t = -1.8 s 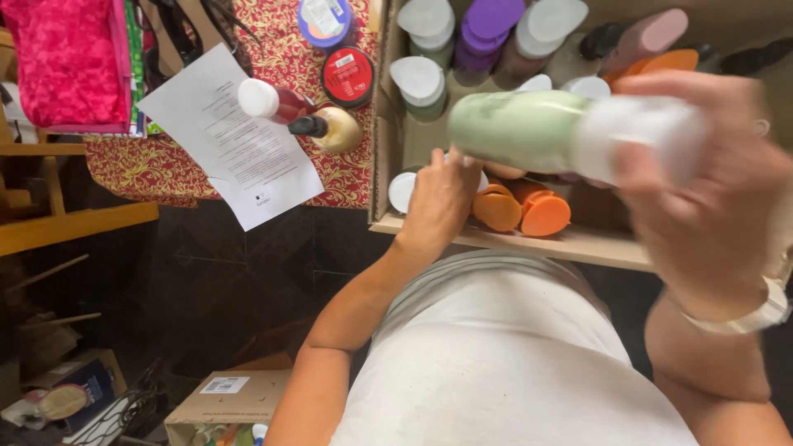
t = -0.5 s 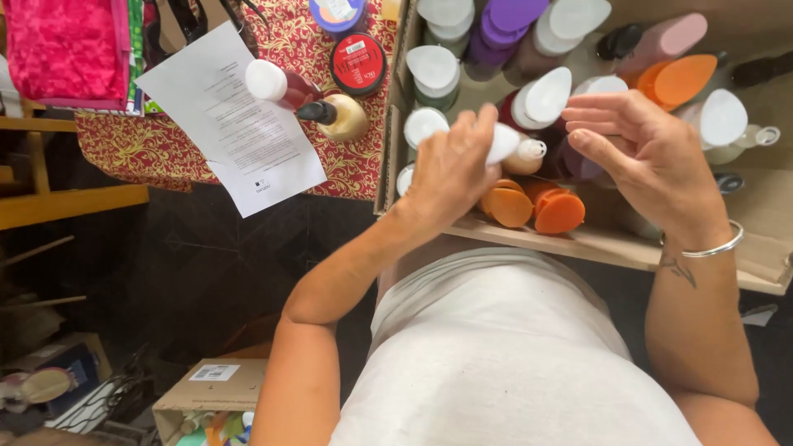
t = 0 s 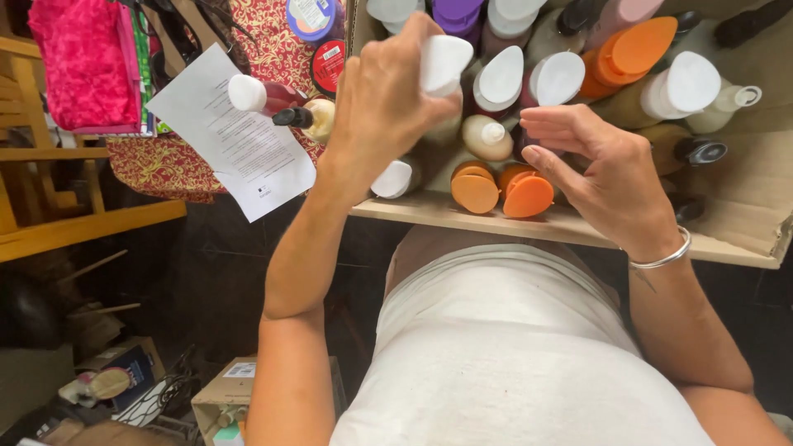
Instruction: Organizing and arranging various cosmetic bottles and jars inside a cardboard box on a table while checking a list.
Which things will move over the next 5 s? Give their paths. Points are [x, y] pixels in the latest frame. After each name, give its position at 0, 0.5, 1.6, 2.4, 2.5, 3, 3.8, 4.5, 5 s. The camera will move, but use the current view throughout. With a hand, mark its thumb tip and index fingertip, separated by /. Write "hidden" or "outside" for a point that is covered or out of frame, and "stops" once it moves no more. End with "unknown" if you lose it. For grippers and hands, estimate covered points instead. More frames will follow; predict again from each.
pale green bottle with white cap: [442, 77] [493, 163] [280, 205] [249, 170] [256, 167] [300, 165] [299, 157] [346, 150] [433, 178]
pale green bottle with white cap: [395, 178] hidden [411, 182] [392, 179] [405, 173] stops
amber orange bottle: [475, 187] [475, 187] [475, 187] [475, 187] [475, 187] [475, 187] [455, 177] [501, 178] [529, 179]
orange bottle with bright orange cap: [525, 192] [525, 192] [525, 192] [525, 192] [525, 192] [525, 192] [525, 192] [525, 192] [618, 193]
left hand: [447, 92]/[431, 42] [474, 190]/[503, 118] [254, 246]/[213, 199] [231, 198]/[186, 148] [251, 203]/[195, 149] [289, 202]/[241, 142] [307, 190]/[266, 133] [345, 185]/[310, 120] [430, 212]/[414, 151]
right hand: [524, 159]/[525, 117] [454, 183]/[474, 111] [388, 207]/[392, 146] [410, 204]/[400, 156] [426, 213]/[411, 166] [553, 211]/[562, 166] [469, 193]/[449, 162] [450, 195]/[460, 184] [525, 209]/[533, 201]

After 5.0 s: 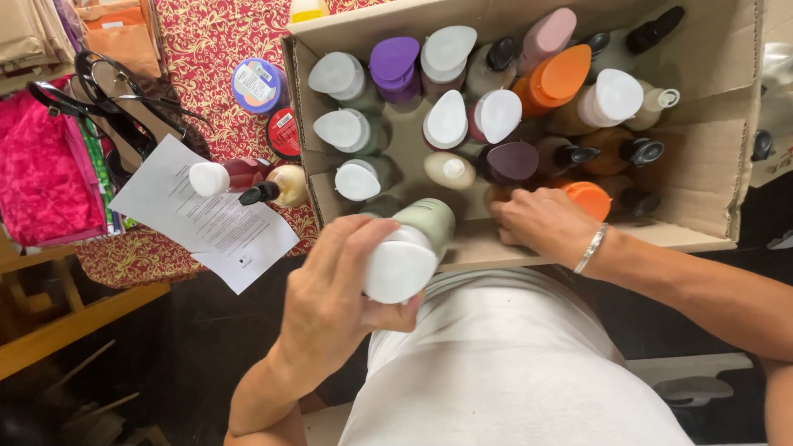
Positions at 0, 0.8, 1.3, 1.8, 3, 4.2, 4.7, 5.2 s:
pale green bottle with white cap: [411, 248] [499, 213] stops
cream pump bottle with yellow label: [449, 170] [449, 170] [449, 170] [449, 170] [409, 225] [509, 167] [502, 168] [502, 168]
amber orange bottle: [501, 201] [546, 208] stops
orange bottle with bright orange cap: [585, 201] [605, 207] stops
left hand: [416, 275]/[388, 228] [496, 239]/[483, 212] [487, 161]/[432, 133] [469, 130]/[441, 119] [445, 229]/[422, 162] [500, 195]/[479, 157] [429, 187]/[427, 173] [383, 200]/[358, 188]
right hand: [504, 230]/[510, 220] [583, 234]/[579, 180] [724, 150]/[740, 123] [751, 150]/[742, 137] [759, 155]/[748, 141] [672, 198]/[674, 209] [646, 203]/[699, 240] [649, 211]/[666, 227]

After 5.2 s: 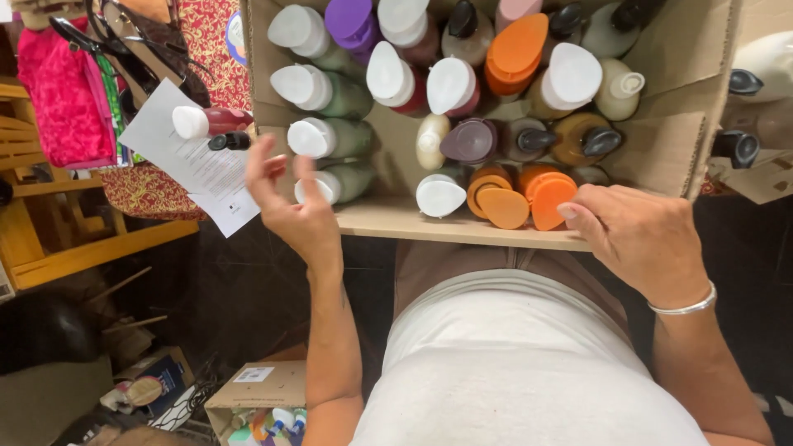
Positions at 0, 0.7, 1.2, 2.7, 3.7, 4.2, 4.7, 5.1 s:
pale green bottle with white cap: [442, 193] [442, 193] [442, 193] [388, 192] [378, 187] [366, 191] stops
cream pump bottle with yellow label: [432, 141] [432, 141] [432, 141] [432, 141] [432, 141] [413, 142] [414, 162] [385, 196]
left hand: [298, 158]/[268, 143] [363, 202]/[380, 172] [402, 194]/[400, 169] [385, 221]/[395, 191] [395, 215]/[379, 190] [388, 158]/[383, 121] [436, 176]/[419, 160] [405, 199]/[389, 179]
right hand: [570, 206]/[595, 227] [568, 197]/[576, 207] [572, 191]/[579, 194] [574, 188]/[581, 190] [578, 183]/[586, 188] [591, 171]/[597, 174] [477, 219]/[487, 221] [392, 230]/[393, 164]

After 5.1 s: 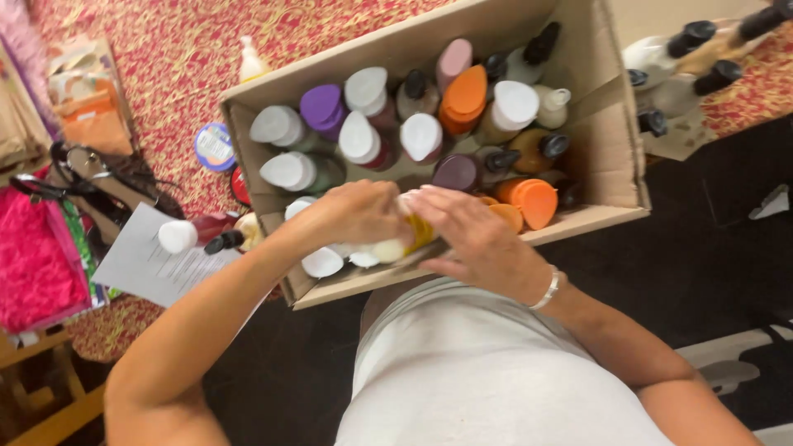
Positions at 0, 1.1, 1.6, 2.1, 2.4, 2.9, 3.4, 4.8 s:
dark red bottle with white cap: [365, 141] [365, 141] [368, 142] [370, 181] [357, 197] [383, 188] [390, 192] [355, 204]
left hand: [418, 235]/[393, 225] [327, 202]/[317, 178] [381, 158]/[348, 130] [376, 210]/[356, 174] [370, 222]/[339, 184] [264, 234]/[253, 206] [258, 239]/[245, 206] [336, 147]/[321, 110]

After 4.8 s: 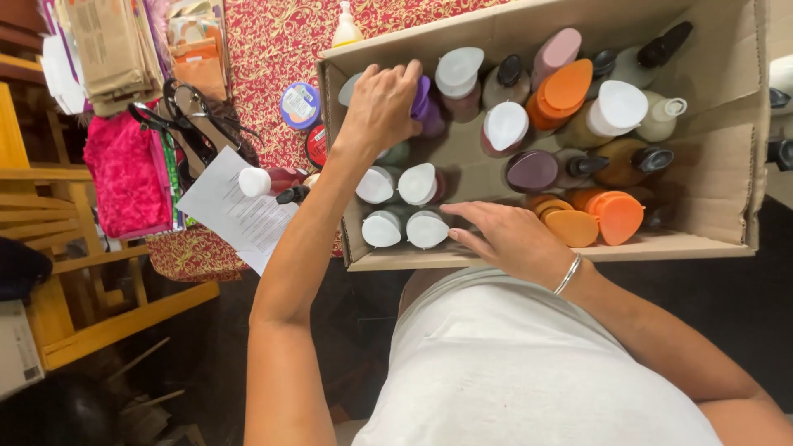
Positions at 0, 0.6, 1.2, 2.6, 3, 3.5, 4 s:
purple bottle with purple cap: [423, 103] [426, 145] [437, 151] stops
mauve brown bottle with white cap: [460, 78] [460, 78] [469, 87] [412, 86] stops
pink bottle with white cap: [504, 129] [504, 129] [504, 129] [484, 117] [478, 103] [451, 78] [458, 77]
large orange bottle with orange cap: [560, 94] [560, 94] [560, 94] [560, 94] [560, 94] [560, 95] [543, 114]
left hand: [416, 125]/[410, 86] [400, 158]/[424, 131] [458, 104]/[480, 18] [473, 126]/[490, 82] [460, 77]/[478, 61] [480, 89]/[481, 54] [448, 106]/[439, 77]
right hand: [452, 235]/[445, 209] [459, 230]/[449, 209] [454, 232]/[451, 208] [672, 157]/[658, 158] [643, 146]/[644, 136] [546, 124]/[593, 51] [540, 141]/[562, 87]

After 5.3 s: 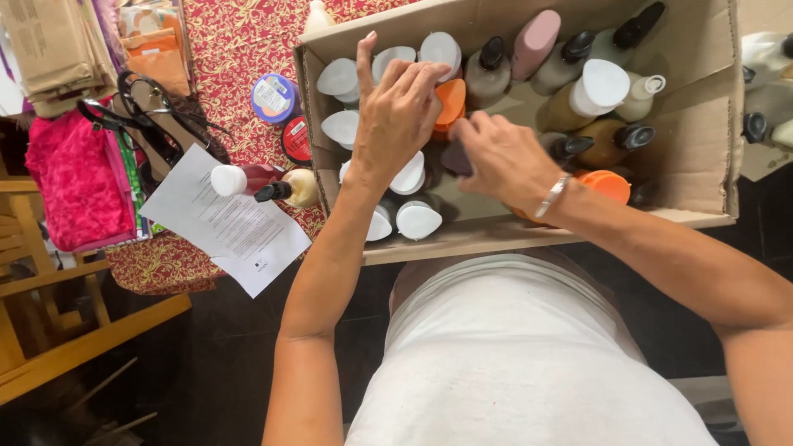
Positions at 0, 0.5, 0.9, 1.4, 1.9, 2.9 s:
amber orange bottle: [527, 216] [527, 216] [527, 216] [530, 198] [472, 161] hidden
dark plum bottle: [460, 157] [443, 163] [506, 101] [523, 92] stops
left hand: [432, 87]/[446, 69] [426, 77]/[437, 65] [506, 148]/[500, 143] [513, 210]/[544, 173] [458, 186]/[468, 147] [453, 161]/[465, 136]
right hand: [460, 186]/[463, 141] [456, 191]/[447, 144] [520, 127]/[521, 80] [524, 116]/[534, 69] [585, 166]/[590, 115] [493, 198]/[493, 180]

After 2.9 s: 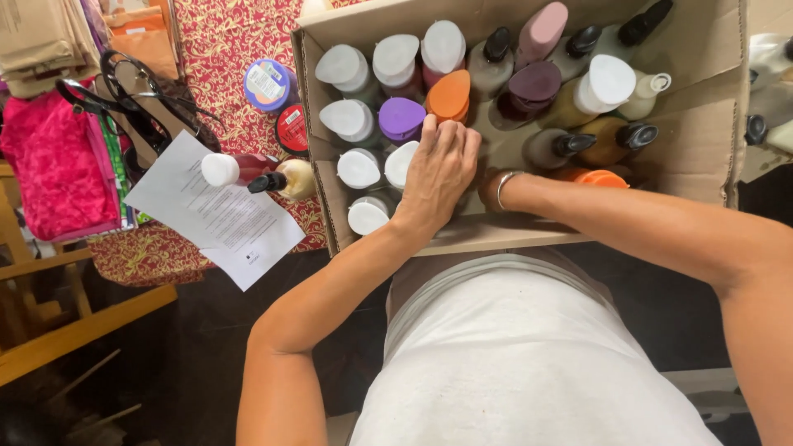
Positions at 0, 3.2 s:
left hand: [450, 163]/[463, 139] [440, 236]/[436, 199]
right hand: [486, 198]/[487, 179] [727, 219]/[677, 201]

